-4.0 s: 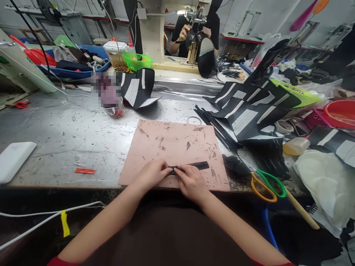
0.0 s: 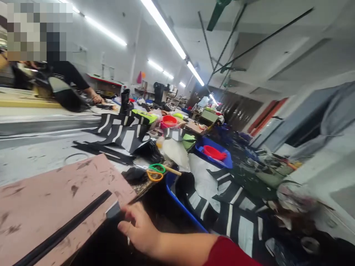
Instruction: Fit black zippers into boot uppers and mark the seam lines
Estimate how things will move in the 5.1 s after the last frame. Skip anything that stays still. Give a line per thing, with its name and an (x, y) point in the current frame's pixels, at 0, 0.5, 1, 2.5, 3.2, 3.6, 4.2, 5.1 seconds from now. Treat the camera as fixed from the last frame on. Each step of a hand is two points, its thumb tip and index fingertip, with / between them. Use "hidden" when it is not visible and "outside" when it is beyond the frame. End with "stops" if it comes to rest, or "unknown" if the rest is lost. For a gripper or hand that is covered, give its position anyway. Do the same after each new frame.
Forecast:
black zipper: (69, 227) (69, 227) (69, 227) outside (64, 249) (65, 249) (64, 252) (61, 251)
black leather boot upper: (108, 225) outside outside outside outside outside (85, 259) (91, 255)
right hand: (117, 228)/(121, 215) outside outside outside (69, 244)/(83, 243) (69, 243)/(79, 244) (95, 219)/(95, 207) (103, 213)/(101, 209)

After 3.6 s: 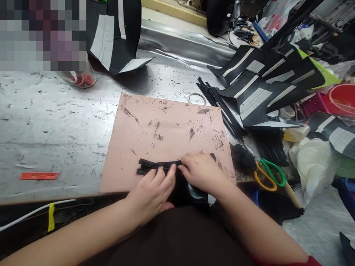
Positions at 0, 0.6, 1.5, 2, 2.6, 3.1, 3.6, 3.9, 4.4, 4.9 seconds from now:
black zipper: (175, 164) (174, 164) (173, 161) (167, 162) (191, 161) (199, 165) (198, 166) (194, 158) (202, 155) (206, 148)
black leather boot upper: (180, 189) (186, 185) (191, 189) (191, 190) (188, 188) (199, 196) (205, 197) (219, 192) (226, 187) (226, 183)
scissors with green and yellow handles: (265, 168) (265, 168) (265, 168) (265, 168) (265, 168) (265, 168) (269, 184) (249, 200) (249, 194) (262, 186)
left hand: (172, 203)/(174, 175) (178, 201)/(179, 178) (189, 179)/(192, 174) (191, 169)/(197, 168) (211, 160)/(207, 165) (227, 168)/(217, 165) (235, 168)/(225, 164) (251, 169)/(235, 161) (258, 167)/(243, 160) (259, 166)/(247, 158)
right hand: (180, 165)/(183, 169) (200, 163)/(200, 150) (205, 162)/(205, 156) (207, 161)/(208, 154) (216, 163)/(216, 166) (250, 167)/(239, 158) (263, 185)/(265, 164) (248, 204)/(233, 186) (250, 194)/(236, 182) (263, 176)/(256, 170)

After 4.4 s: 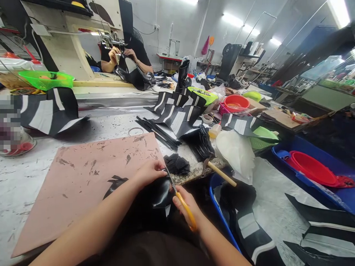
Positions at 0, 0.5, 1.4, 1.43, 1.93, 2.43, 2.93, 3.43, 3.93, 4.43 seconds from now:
black zipper: (121, 180) (128, 173) (104, 196) (103, 197) (72, 225) (84, 213) (93, 204) (100, 197) (92, 195) hidden
black leather boot upper: (149, 199) (151, 197) (135, 218) (134, 220) (107, 250) outside (76, 188) (96, 185) (93, 179) (94, 174)
scissors with green and yellow handles: (180, 198) (198, 187) (197, 170) stops
left hand: (168, 173)/(163, 172) (173, 172)/(169, 169) (147, 187)/(148, 173) (145, 187)/(147, 174) (117, 219)/(125, 196) outside (38, 235)/(53, 232) (80, 213)/(83, 214) (62, 190)/(58, 199) (62, 205)/(77, 201)
right hand: (172, 198)/(169, 193) (188, 178)/(190, 175) (154, 175)/(152, 178) (159, 174)/(157, 176) (131, 250)/(128, 235) unknown

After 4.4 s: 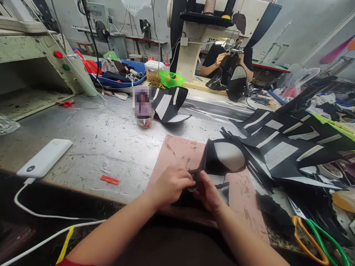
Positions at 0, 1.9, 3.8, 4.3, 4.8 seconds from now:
black zipper: hidden (188, 196) (199, 192) (204, 192) (192, 187)
black leather boot upper: (212, 170) (209, 187) (203, 182) (203, 180) (203, 178)
left hand: (185, 181)/(193, 184) (182, 219)/(183, 201) (192, 221)/(196, 197) (200, 221)/(204, 196) (212, 224)/(214, 194)
right hand: (195, 174)/(191, 179) (184, 181)/(182, 185) unknown

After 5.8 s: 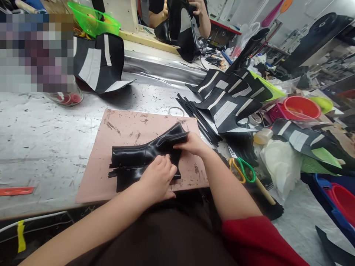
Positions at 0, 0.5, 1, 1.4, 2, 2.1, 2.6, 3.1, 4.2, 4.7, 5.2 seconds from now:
thin white and yellow marking pen: hidden hidden hidden (234, 118) (157, 166) (157, 167) (156, 169) (156, 170) (159, 168) stops
left hand: (174, 195)/(170, 167) (176, 195)/(170, 167) (169, 192)/(167, 170) (135, 194)/(145, 181) (138, 195)/(144, 179) stops
right hand: (174, 148)/(172, 141) (176, 150)/(176, 138) (203, 129)/(202, 127) (213, 123)/(214, 123) (148, 164)/(148, 170) (146, 166)/(147, 172) (146, 167)/(147, 173) (146, 169)/(146, 175) (149, 166)/(149, 172) stops

